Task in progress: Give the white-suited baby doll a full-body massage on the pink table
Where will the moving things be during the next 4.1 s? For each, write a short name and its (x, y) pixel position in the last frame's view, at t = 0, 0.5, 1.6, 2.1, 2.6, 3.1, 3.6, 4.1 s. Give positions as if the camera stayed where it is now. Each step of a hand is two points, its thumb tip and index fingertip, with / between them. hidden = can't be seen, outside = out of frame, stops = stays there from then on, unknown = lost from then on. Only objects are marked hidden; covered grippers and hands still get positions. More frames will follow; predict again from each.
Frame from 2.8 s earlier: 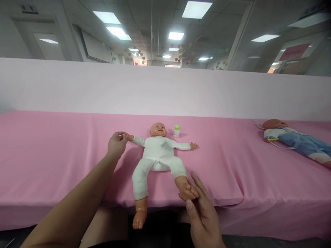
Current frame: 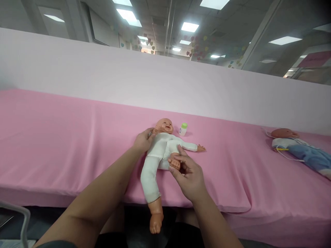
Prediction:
left hand: (155, 134)/(156, 130) (135, 128)/(137, 130) (160, 141)/(162, 137) (139, 128)/(140, 129) (139, 125)/(140, 127) (162, 144)/(163, 141) (150, 129)/(149, 133) unknown
right hand: (171, 169)/(172, 159) (177, 222)/(176, 201) (171, 161)/(172, 153) (180, 203)/(182, 190) (176, 212)/(180, 196) (170, 167)/(172, 158) (175, 187)/(178, 174) (172, 220)/(175, 203)

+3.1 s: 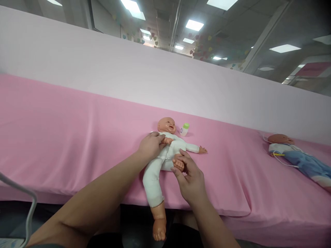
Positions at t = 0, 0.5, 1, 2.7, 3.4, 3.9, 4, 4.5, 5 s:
left hand: (164, 144)/(165, 140) (153, 128)/(152, 131) unknown
right hand: (174, 168)/(176, 159) (179, 190)/(182, 176) (174, 224)/(178, 206) (188, 204)/(191, 189) (177, 168)/(180, 159) (183, 223)/(185, 205) (180, 223)/(181, 207) (182, 179)/(184, 168) (183, 172)/(184, 162)

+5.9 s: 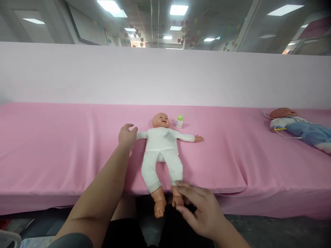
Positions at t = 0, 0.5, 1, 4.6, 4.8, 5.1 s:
white-suited baby doll: (161, 145) (164, 146) (162, 144) (156, 142) stops
left hand: (137, 129)/(134, 127) (164, 128)/(162, 124) (160, 130)/(152, 123) unknown
right hand: (180, 205)/(175, 188) (179, 139)/(180, 145) (169, 131)/(170, 133) (177, 140)/(179, 132) (178, 139)/(179, 131) (173, 181)/(177, 192)

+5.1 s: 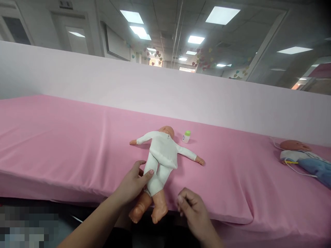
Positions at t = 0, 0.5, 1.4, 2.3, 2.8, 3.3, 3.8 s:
left hand: (153, 169)/(148, 163) (161, 170)/(159, 170) (154, 175)/(153, 168) (163, 171)/(169, 162) (170, 166)/(170, 160) (169, 162)/(170, 156) (163, 151)/(166, 146)
right hand: (178, 194)/(180, 207) (153, 236)/(148, 217) (170, 230)/(163, 227) (168, 175)/(166, 163) (169, 166)/(164, 159) (167, 161)/(166, 153) (168, 155)/(168, 147)

